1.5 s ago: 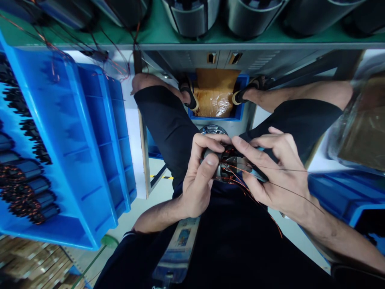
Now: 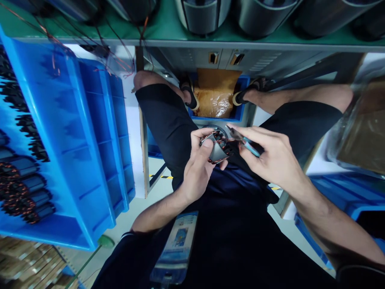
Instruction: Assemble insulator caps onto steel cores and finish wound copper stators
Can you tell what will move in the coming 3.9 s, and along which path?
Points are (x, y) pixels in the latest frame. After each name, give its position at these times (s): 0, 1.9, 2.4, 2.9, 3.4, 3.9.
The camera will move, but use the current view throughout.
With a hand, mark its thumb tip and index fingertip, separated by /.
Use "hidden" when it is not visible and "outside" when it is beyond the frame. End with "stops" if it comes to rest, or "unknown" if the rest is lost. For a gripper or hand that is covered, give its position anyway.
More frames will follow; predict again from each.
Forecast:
teal-handled wire cutters: (244, 142) hidden hidden hidden (219, 171) (232, 158)
copper-wound steel stator: (217, 147) (160, 167) outside outside hidden hidden
copper-wound steel stator: (25, 6) (25, 6) (25, 6) (25, 6) outside hidden
left hand: (213, 135)/(213, 134) (154, 172)/(161, 145) outside outside (49, 21)/outside unknown

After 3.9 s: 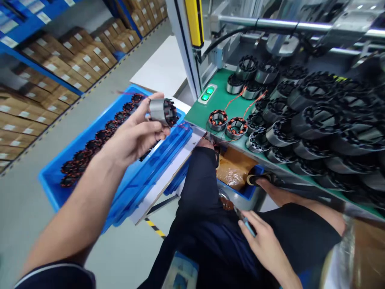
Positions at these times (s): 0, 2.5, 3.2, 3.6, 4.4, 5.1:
teal-handled wire cutters: (244, 221) (257, 226) (240, 196) (238, 183) (261, 224) (280, 212)
copper-wound steel stator: (162, 112) (238, 193) (227, 183) (224, 181) (238, 203) (243, 213)
left hand: (166, 117)/(170, 101) (245, 210)/(236, 196) unknown
right hand: (240, 220)/(234, 213) (254, 231)/(246, 202) (235, 194)/(230, 193) (233, 183)/(234, 194) (239, 227)/(242, 217) (252, 212)/(250, 212)

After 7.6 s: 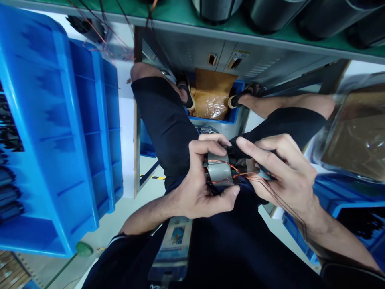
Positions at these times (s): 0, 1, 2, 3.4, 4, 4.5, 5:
teal-handled wire cutters: (256, 169) (242, 154) (252, 162) hidden hidden (210, 163) (226, 168)
copper-wound steel stator: (221, 169) (220, 154) (220, 151) (19, 176) outside hidden hidden
left hand: (242, 201)/(225, 157) (218, 134)/(213, 144) (224, 141)/(216, 137) (48, 189)/(6, 139) outside unknown
right hand: (246, 170)/(237, 141) (235, 153)/(220, 139) (245, 159)/(229, 130) unknown

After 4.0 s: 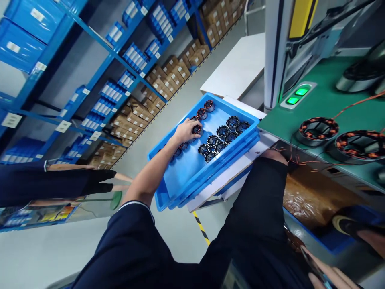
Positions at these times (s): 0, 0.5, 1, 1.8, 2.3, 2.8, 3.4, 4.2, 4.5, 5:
teal-handled wire cutters: hidden (300, 265) outside outside outside outside outside (330, 233) (367, 239) outside
copper-wound steel stator: (317, 132) (317, 132) (315, 128) (348, 261) (371, 264) (363, 246) (362, 261) (314, 217) (323, 226) (370, 269)
left hand: (200, 136)/(202, 127) (251, 137)/(253, 110) (317, 140)/(315, 117) outside (377, 284)/(360, 264) (366, 271)/(344, 246) outside/(354, 278) (317, 214)/(306, 209) (322, 237)/(338, 236) (360, 280)/(383, 256)

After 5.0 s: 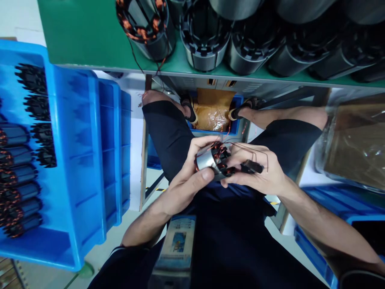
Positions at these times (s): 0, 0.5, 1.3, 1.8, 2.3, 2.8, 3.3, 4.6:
teal-handled wire cutters: (251, 167) (265, 154) (302, 144) (252, 170) (249, 173) (248, 168) (244, 165) (244, 166)
copper-wound steel stator: (213, 161) (205, 157) (206, 155) (206, 155) (208, 157) (208, 158) (218, 168) (212, 160)
left hand: (211, 176)/(219, 141) (217, 173)/(205, 138) (217, 169)/(208, 141) (214, 162)/(208, 140) (214, 167)/(209, 141) (218, 170)/(210, 143) (233, 194)/(220, 146) (210, 154)/(207, 149)
right hand: (220, 183)/(222, 172) (221, 168)/(220, 156) (249, 155)/(251, 161) (247, 168)/(231, 150) (242, 173)/(222, 149) (238, 166)/(222, 148) (237, 166)/(227, 138) (240, 163)/(219, 140)

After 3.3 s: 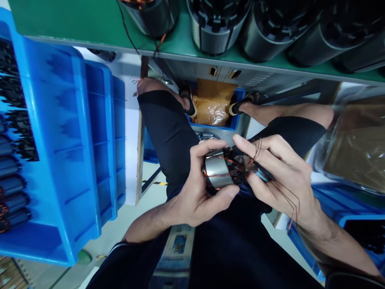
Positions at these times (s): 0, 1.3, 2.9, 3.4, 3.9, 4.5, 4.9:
teal-handled wire cutters: (250, 166) (248, 167) hidden (204, 182) (238, 171) (305, 167) (299, 158)
copper-wound steel stator: (223, 169) (216, 160) outside hidden hidden hidden hidden
copper-wound steel stator: (150, 14) (150, 14) (150, 14) (150, 14) hidden (207, 159) (223, 160)
left hand: (238, 197)/(227, 145) (215, 153)/(210, 147) outside (153, 54)/outside unknown
right hand: (241, 165)/(234, 136) (243, 163)/(223, 138) unknown

